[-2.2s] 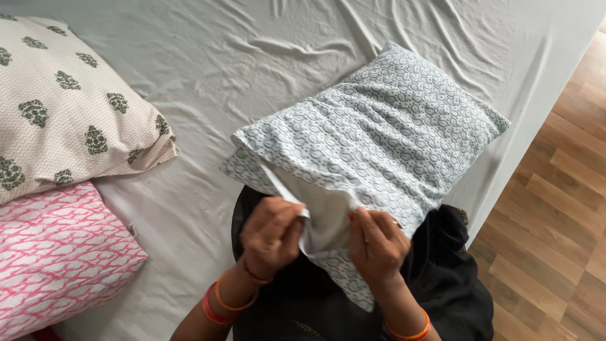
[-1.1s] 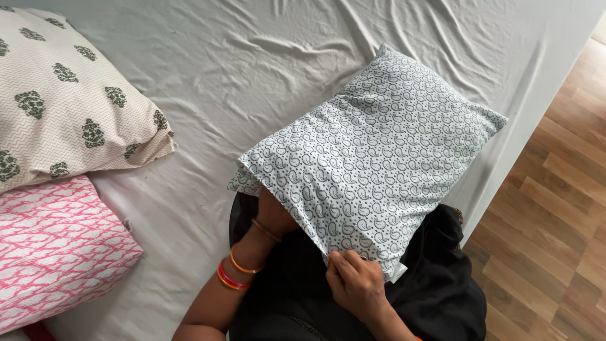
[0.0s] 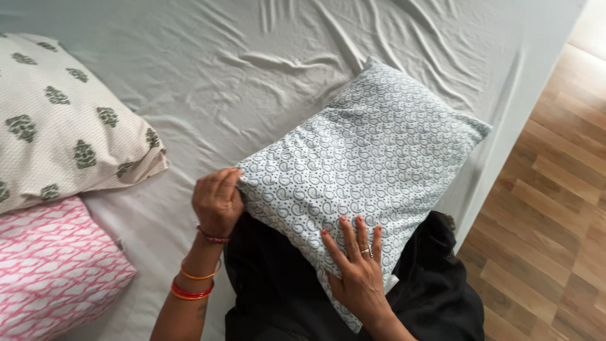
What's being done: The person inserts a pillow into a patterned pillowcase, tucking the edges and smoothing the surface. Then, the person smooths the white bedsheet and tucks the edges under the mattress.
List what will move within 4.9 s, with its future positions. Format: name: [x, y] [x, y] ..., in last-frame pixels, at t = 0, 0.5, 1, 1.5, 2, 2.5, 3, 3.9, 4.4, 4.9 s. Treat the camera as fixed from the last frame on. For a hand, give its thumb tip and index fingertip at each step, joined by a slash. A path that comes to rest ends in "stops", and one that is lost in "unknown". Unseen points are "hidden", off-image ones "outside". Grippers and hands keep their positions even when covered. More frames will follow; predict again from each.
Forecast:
pillow in blue-grey paisley pillowcase: [362, 172] [358, 171] [355, 174] [353, 182] [324, 177] [131, 79] [92, 196] [170, 275] stops
white bedsheet: [251, 76] [251, 76] [251, 76] [251, 76] [251, 76] [251, 76] [251, 76] [251, 76] [318, 43] [335, 40]
left hand: [232, 178]/[238, 168] [227, 175]/[233, 172] [322, 255]/[346, 238] [337, 232]/[354, 217] [327, 257]/[309, 215] [221, 238]/[219, 229] [246, 229]/[244, 226] [270, 176]/[263, 147] [318, 140]/[317, 105] [364, 128]/[345, 107]
right hand: [329, 266]/[324, 233] [331, 257]/[309, 244] [338, 252]/[326, 244] [364, 225]/[379, 203] [328, 211]/[332, 186] [188, 340]/[158, 335] [329, 183]/[316, 171] [363, 182]/[378, 161] [361, 99]/[366, 73] [388, 103]/[397, 85]

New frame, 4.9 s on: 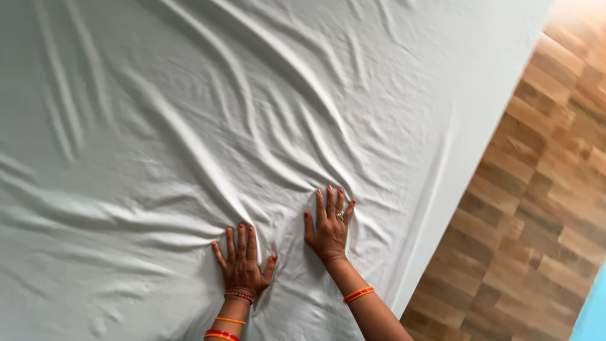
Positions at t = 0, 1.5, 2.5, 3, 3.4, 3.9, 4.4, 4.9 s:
white bedsheet: [227, 142] [230, 292] outside outside outside outside outside outside
left hand: [272, 254]/[249, 225] [229, 333]/[201, 334] outside outside outside outside outside outside
right hand: [307, 212]/[320, 188] [341, 185]/[361, 164] outside outside outside outside outside outside

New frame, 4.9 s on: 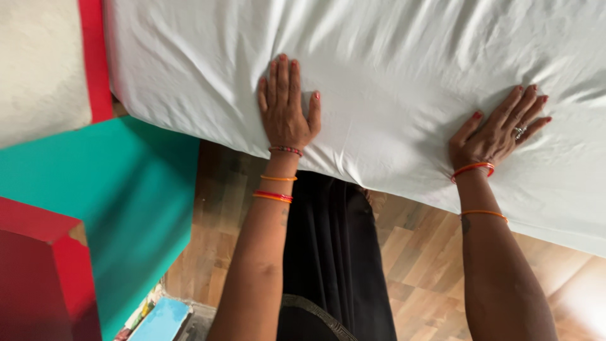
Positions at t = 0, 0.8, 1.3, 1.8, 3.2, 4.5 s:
white bedsheet: [350, 85] [390, 77] [361, 106] [333, 111] [315, 109] [324, 113]
left hand: [314, 92]/[292, 60] [314, 88]/[291, 54] [312, 93]/[291, 59] [301, 134]/[292, 107] [263, 148]/[265, 143] [297, 182]/[301, 164]
right hand: [481, 115]/[524, 85] [475, 117]/[521, 84] [474, 123]/[505, 104] [345, 207]/[360, 193] [364, 173]/[363, 168] [358, 171]/[360, 174]

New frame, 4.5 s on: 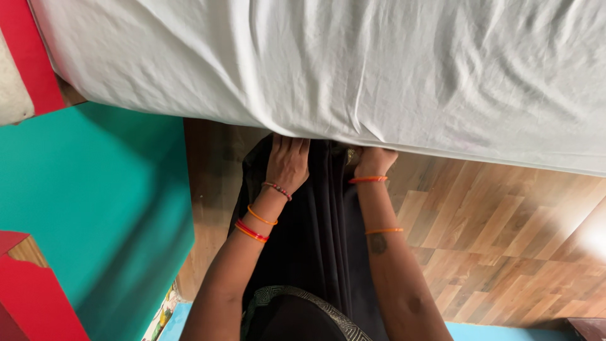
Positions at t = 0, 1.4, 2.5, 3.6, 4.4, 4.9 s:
white bedsheet: [322, 68] [334, 61] [338, 50] [331, 52] [338, 57] [330, 56]
left hand: [304, 153]/[305, 132] [322, 162]/[329, 134] [324, 166]/[340, 130] [319, 160]/[331, 130] [340, 172]/[333, 131] [291, 157]/[291, 126]
right hand: [370, 132]/[372, 134] [350, 170]/[358, 142] [343, 170]/[347, 133] [341, 171]/[352, 137] [334, 174]/[340, 138] [340, 168]/[340, 132]

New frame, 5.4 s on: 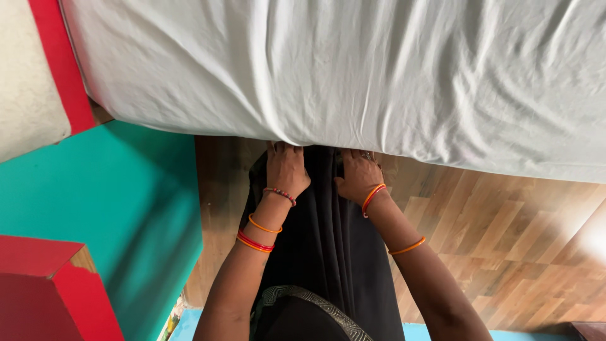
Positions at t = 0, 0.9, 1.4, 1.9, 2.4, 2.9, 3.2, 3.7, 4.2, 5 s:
white bedsheet: [331, 71] [325, 72] [329, 66] [330, 71] [336, 67] [351, 67] [359, 79] [415, 81] [390, 73] [389, 69]
left hand: [300, 166]/[298, 139] [264, 152]/[250, 132] [263, 154]/[250, 133] [257, 148]/[243, 128] [251, 154]/[243, 132] [310, 161]/[297, 148] [396, 138]/[404, 92] [416, 101]/[424, 56] stops
right hand: [337, 181]/[346, 142] [324, 174]/[324, 143] [328, 167]/[324, 139] [324, 168]/[323, 141] [323, 171]/[322, 141] [323, 172]/[320, 141] [339, 172]/[333, 144] [349, 163]/[347, 155] [395, 155]/[391, 149] [380, 165]/[392, 155]

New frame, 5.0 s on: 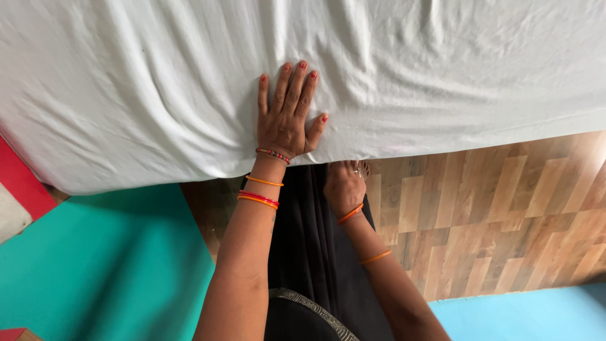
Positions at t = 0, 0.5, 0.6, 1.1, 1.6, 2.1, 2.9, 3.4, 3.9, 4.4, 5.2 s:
white bedsheet: [303, 81] [320, 80] [324, 80] [332, 82] [322, 79] [323, 80] [319, 79] [330, 82] [332, 70] [325, 66] [362, 57]
left hand: [323, 111]/[312, 70] [323, 111]/[311, 71] [323, 111]/[311, 71] [323, 109]/[312, 69] [322, 110]/[310, 71] [323, 112]/[311, 72] [330, 147]/[326, 119] [339, 172]/[346, 149] [349, 185]/[348, 153] [344, 185]/[349, 153] [428, 112]/[433, 64]
right hand: [334, 168]/[342, 156] [335, 178]/[335, 150] [331, 181]/[335, 150] [390, 146]/[376, 140] [400, 149]/[400, 143] [401, 140]/[399, 141] [359, 176]/[362, 145] [363, 174]/[362, 144] [360, 180]/[361, 147] [359, 172]/[359, 144] [355, 168]/[354, 152]

